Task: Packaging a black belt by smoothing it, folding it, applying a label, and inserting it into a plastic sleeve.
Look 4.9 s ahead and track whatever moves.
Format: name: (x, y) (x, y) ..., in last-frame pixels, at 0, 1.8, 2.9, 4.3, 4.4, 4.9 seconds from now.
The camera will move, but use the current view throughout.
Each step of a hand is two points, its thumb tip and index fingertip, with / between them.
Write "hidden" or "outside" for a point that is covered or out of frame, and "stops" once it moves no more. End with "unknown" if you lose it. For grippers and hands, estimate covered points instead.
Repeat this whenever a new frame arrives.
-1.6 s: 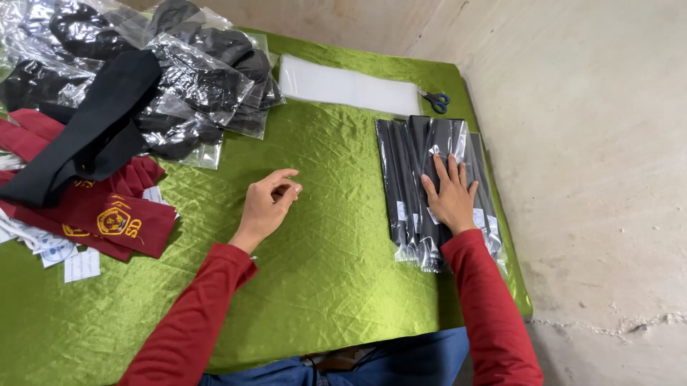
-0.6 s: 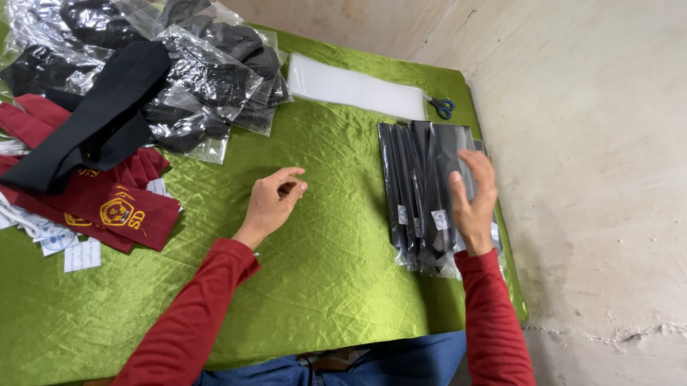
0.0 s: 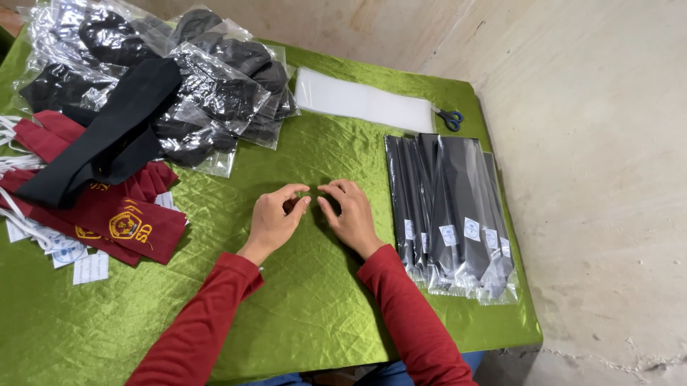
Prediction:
black fabric necktie (belt): (113, 129) (113, 129) (127, 126) (189, 225) stops
left hand: (306, 198)/(308, 193) (240, 332)/(244, 351) (215, 124)/(209, 129) unknown
right hand: (319, 200)/(319, 189) (324, 200)/(322, 194) (323, 202)/(322, 190) (354, 177)/(352, 183) (347, 182)/(353, 171) (362, 182)/(393, 157)

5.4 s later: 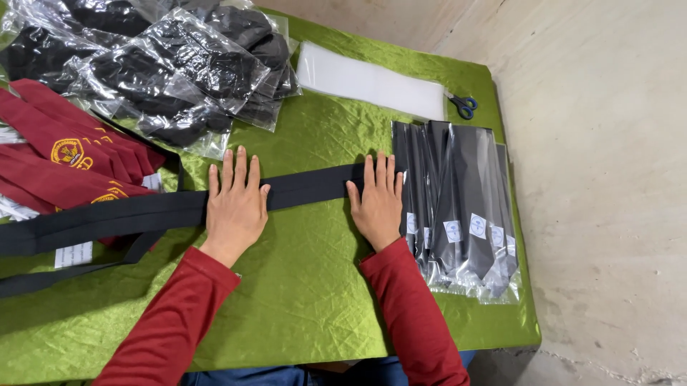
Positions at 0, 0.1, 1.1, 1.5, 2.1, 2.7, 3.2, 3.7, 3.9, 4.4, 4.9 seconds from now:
black fabric necktie (belt): (172, 210) (171, 211) (170, 212) (163, 210) (161, 210) (160, 211) (159, 220) (173, 216) (187, 211) (176, 208) (165, 212)
left hand: (266, 187)/(257, 160) (265, 190)/(262, 162) (277, 198)/(283, 173) (279, 201)/(284, 180) (283, 211)/(292, 198) (288, 214)/(297, 204) (230, 233)/(196, 201) (287, 211)/(273, 174) (321, 197)/(303, 163) (273, 180)/(278, 150) (267, 175)/(275, 150)
right hand: (345, 185)/(363, 159) (347, 184)/(361, 157) (302, 218)/(300, 206) (311, 205)/(306, 191) (309, 205)/(311, 173) (304, 208)/(298, 180) (300, 212)/(299, 182) (289, 211)/(285, 176) (278, 237)/(269, 199) (317, 206)/(328, 174) (300, 218)/(309, 181)

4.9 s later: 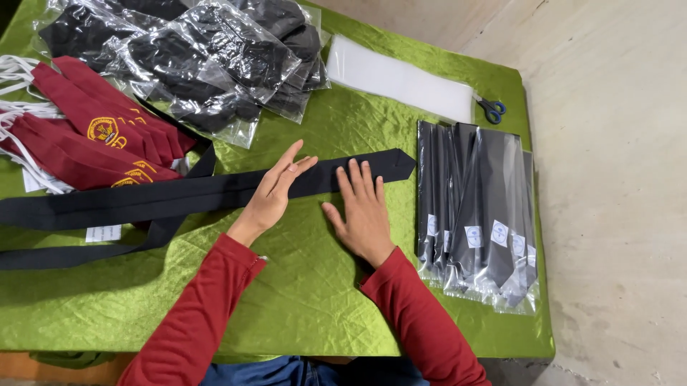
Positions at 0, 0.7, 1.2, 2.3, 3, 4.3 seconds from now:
left hand: (293, 167)/(301, 141) (301, 178)/(308, 156) (300, 207)/(294, 173) (306, 206)/(283, 171) (299, 200)/(273, 166) (165, 221)/(105, 198)
right hand: (320, 212)/(332, 175) (302, 218)/(300, 186) (341, 192)/(346, 162) (349, 182)/(366, 155) (376, 174)/(395, 151) (376, 172)/(392, 150)

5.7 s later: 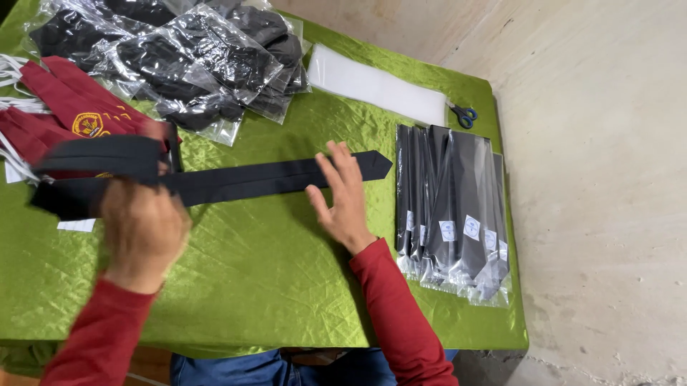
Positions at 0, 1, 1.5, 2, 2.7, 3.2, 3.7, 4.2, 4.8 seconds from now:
black fabric necktie (belt): (193, 188) (203, 198) (182, 206) (206, 206) (210, 209) (216, 224) stops
left hand: (163, 189)/(174, 194) (41, 268)/(33, 188) unknown
right hand: (311, 188)/(319, 155) (360, 162)/(352, 168) (357, 154)/(356, 155) (389, 152)/(406, 141) (389, 157)/(407, 149) (382, 149)/(387, 149) (386, 148)/(401, 142) (266, 212)/(252, 191) (385, 156)/(393, 145)

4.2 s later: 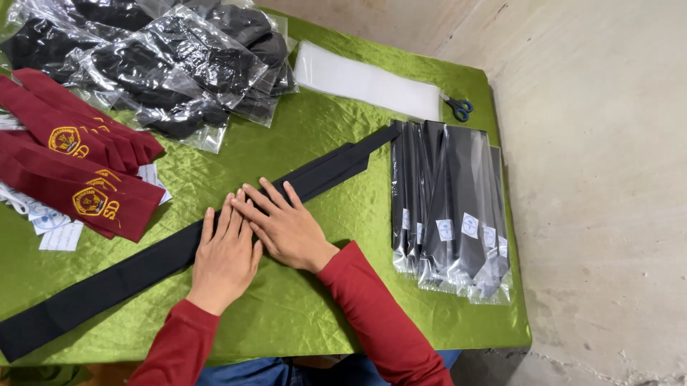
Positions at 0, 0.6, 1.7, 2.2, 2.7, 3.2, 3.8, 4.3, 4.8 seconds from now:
right hand: (256, 219)/(240, 198) (379, 154)/(386, 142) (360, 150)/(391, 132) (359, 154)/(366, 138) (368, 154)/(369, 137) (358, 172)/(347, 176) (341, 177)/(337, 156) (325, 189)/(332, 156) (324, 180)/(335, 156)

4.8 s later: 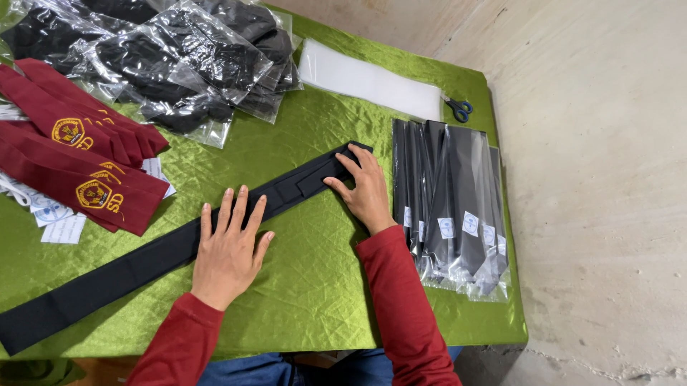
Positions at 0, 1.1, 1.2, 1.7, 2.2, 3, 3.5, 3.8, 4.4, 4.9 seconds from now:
left hand: (271, 233)/(263, 200) (321, 226)/(313, 190) (323, 226)/(312, 191) (320, 228)/(311, 192) (324, 227)/(312, 190) (315, 232)/(310, 196) (322, 225)/(311, 191) (313, 229)/(301, 195) (40, 321)/outside (18, 317)/outside
right hand: (325, 180)/(336, 156) (326, 180)/(337, 155) (322, 178)/(331, 154) (301, 192)/(306, 160) (312, 176)/(326, 149) (297, 194)/(286, 173) (318, 172)/(329, 147) (319, 170)/(330, 144) (319, 169)/(326, 142) (319, 167)/(331, 139)

